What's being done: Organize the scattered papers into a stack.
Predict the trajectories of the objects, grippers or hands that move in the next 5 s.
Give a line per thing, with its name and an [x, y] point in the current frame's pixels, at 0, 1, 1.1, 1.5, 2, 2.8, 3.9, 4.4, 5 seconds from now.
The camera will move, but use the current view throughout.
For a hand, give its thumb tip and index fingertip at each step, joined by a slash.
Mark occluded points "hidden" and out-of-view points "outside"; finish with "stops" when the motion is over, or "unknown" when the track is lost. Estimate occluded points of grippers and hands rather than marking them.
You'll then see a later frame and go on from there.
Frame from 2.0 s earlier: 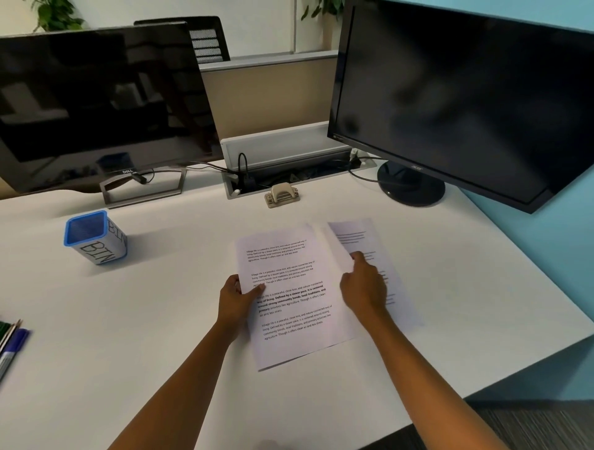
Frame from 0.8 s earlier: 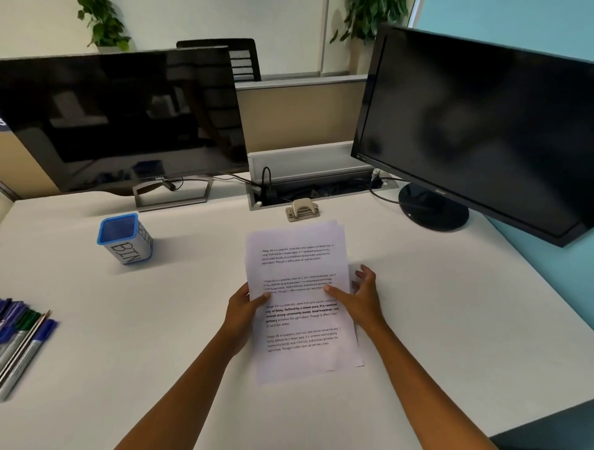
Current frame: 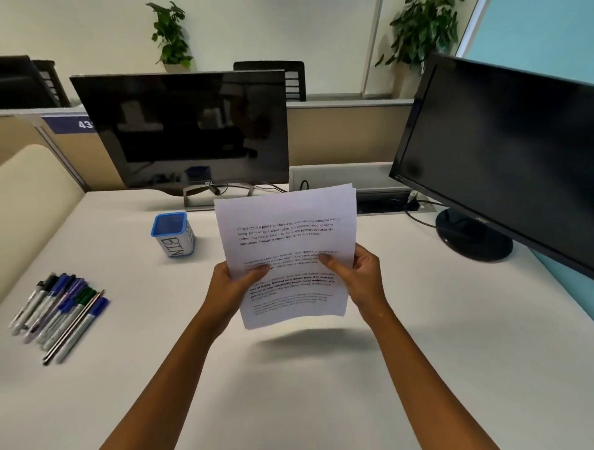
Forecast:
stack of printed white papers: [290, 258] [292, 274] [292, 272] [294, 276] [299, 285] [265, 254] [290, 283] [289, 293] [276, 277]
left hand: [267, 269]/[267, 254] [270, 269]/[266, 254] [268, 267]/[264, 253] [273, 278]/[267, 263] [278, 297]/[272, 278] [269, 281]/[256, 263] [242, 283]/[240, 273] [244, 295]/[241, 280] [241, 287]/[239, 279]
right hand: [322, 257]/[327, 246] [312, 269]/[316, 254] [314, 267]/[317, 254] [312, 282]/[318, 264] [314, 299]/[321, 279] [307, 287]/[314, 274] [336, 284]/[341, 272] [333, 291]/[338, 277] [334, 290]/[353, 279]

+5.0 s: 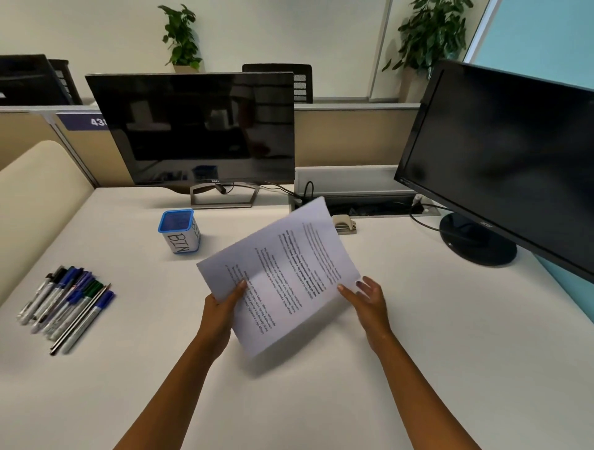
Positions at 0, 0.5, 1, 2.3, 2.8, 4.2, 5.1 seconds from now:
stack of printed white papers: [280, 275] [293, 278] [284, 292] [294, 273] [271, 244] [288, 279] [292, 286]
left hand: [245, 283]/[244, 276] [250, 292]/[253, 287] [251, 274]/[263, 276] [273, 279]/[268, 265] [262, 271]/[253, 251] [244, 285]/[243, 272] [252, 289]/[250, 279]
right hand: [337, 289]/[356, 280] [314, 275]/[318, 261] [310, 281]/[310, 272] [317, 279]/[320, 266] [316, 282]/[323, 270] [334, 281]/[338, 272] [343, 289]/[347, 277]

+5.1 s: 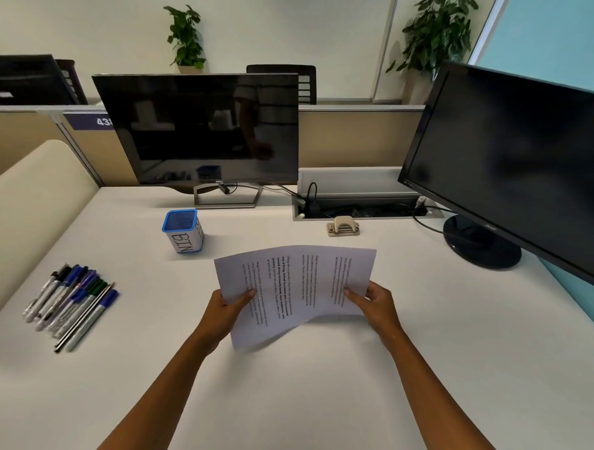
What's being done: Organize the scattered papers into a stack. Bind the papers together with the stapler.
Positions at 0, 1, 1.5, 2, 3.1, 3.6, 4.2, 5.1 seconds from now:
stack of printed white papers: [295, 287] [317, 297] [342, 309] [345, 309] [345, 308] [345, 308] [344, 312] [329, 320]
grey metal hole punch: [343, 225] [343, 225] [343, 225] [343, 225] [333, 233] [280, 263] [272, 309] [273, 312]
left hand: [256, 290]/[254, 280] [287, 313]/[281, 305] [272, 289]/[267, 281] [323, 247]/[328, 242] [327, 233]/[320, 227] [279, 259]/[268, 267] [273, 305]/[262, 309] [265, 308]/[263, 318]
right hand: [346, 290]/[350, 279] [344, 295]/[345, 291] [367, 295]/[369, 294] [366, 294]/[367, 292] [368, 293]/[368, 291] [367, 294]/[368, 293] [364, 295]/[365, 294] [348, 301]/[349, 302]

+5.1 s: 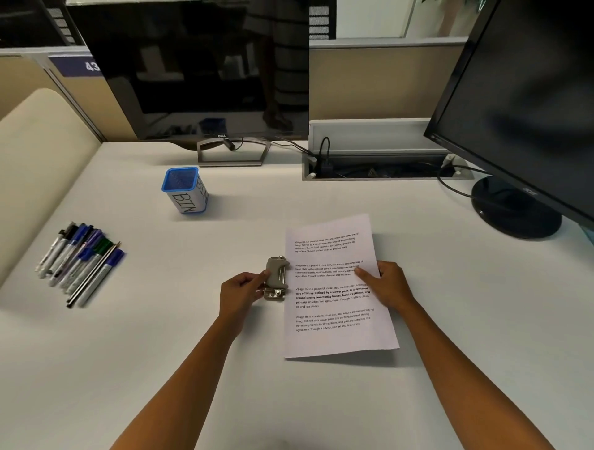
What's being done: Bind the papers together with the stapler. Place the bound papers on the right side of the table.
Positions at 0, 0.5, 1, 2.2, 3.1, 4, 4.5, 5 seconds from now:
stack of printed white papers: [335, 287] [324, 283] [325, 283] [327, 290] [326, 291] [326, 289] [334, 292] [347, 262]
grey metal hole punch: [276, 278] [275, 278] [276, 279] [277, 284] [280, 282] [278, 291] [254, 295] [257, 301]
left hand: [268, 274]/[266, 283] [268, 275]/[268, 282] [268, 276]/[269, 280] [277, 237]/[267, 240] [282, 241]/[269, 235] [281, 245]/[266, 246] [257, 246]/[243, 247] [302, 219]/[313, 224]
right hand: [356, 269]/[358, 269] [349, 268]/[351, 268] [349, 268]/[351, 267] [348, 266]/[349, 266] [347, 267]/[350, 265] [350, 270]/[351, 264] [359, 275]/[359, 270] [379, 250]/[379, 244]

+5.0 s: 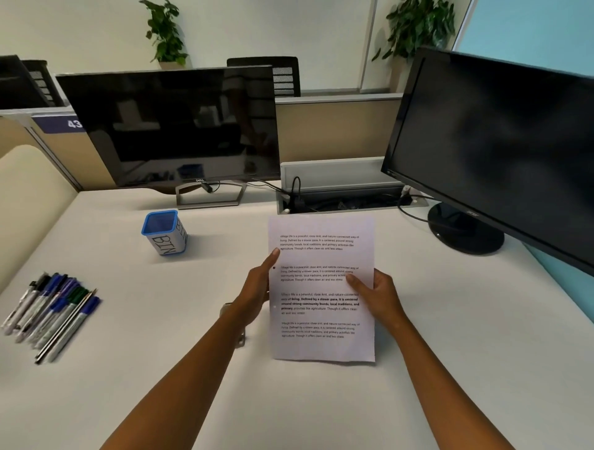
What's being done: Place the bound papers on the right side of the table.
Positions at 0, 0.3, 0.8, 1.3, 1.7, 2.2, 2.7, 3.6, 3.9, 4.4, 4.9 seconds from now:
stack of printed white papers: [322, 288] [326, 248] [327, 263] [297, 237] [314, 258] [316, 264] [319, 267] [327, 264] [326, 262] [383, 272] [462, 294]
left hand: [278, 251]/[288, 255] [300, 242]/[300, 236] [302, 265]/[300, 254] [289, 257]/[282, 244] [228, 248]/[255, 245] [274, 262]/[271, 256] [278, 268]/[274, 260] [284, 260]/[284, 252] [287, 251]/[285, 244] [312, 258]/[308, 251] [360, 336]/[336, 278]
right hand: [349, 274]/[349, 268] [355, 251]/[354, 244] [348, 273]/[352, 263] [338, 274]/[349, 263] [358, 273]/[360, 264] [365, 265]/[365, 257] [365, 273]/[368, 264] [379, 263]/[386, 254] [391, 261]/[390, 256] [444, 302]/[442, 302] [507, 343]/[506, 346]

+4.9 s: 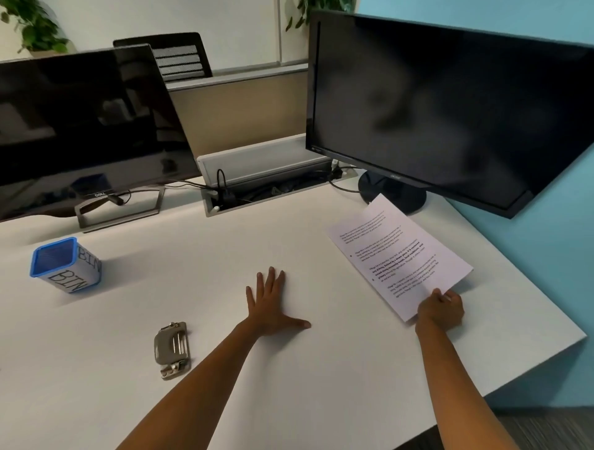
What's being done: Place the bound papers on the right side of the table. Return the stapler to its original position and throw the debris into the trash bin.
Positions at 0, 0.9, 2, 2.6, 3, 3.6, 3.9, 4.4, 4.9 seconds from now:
stack of printed white papers: [397, 257] [402, 272] [396, 275] stops
grey metal hole punch: [173, 349] [173, 349] [169, 340] [157, 354] [138, 361] [142, 351] [132, 355] [128, 359] [128, 359]
left hand: [311, 323]/[279, 270] [310, 324]/[279, 270] [176, 331]/[159, 318] [150, 348]/[152, 361] [130, 352]/[137, 362] [133, 345]/[146, 351] [125, 349]/[120, 356] [198, 370]/[191, 354] [185, 365]/[186, 362]
right hand: [439, 292]/[439, 295] [451, 308]/[455, 310] [269, 299]/[271, 281] [264, 298]/[266, 282] stops

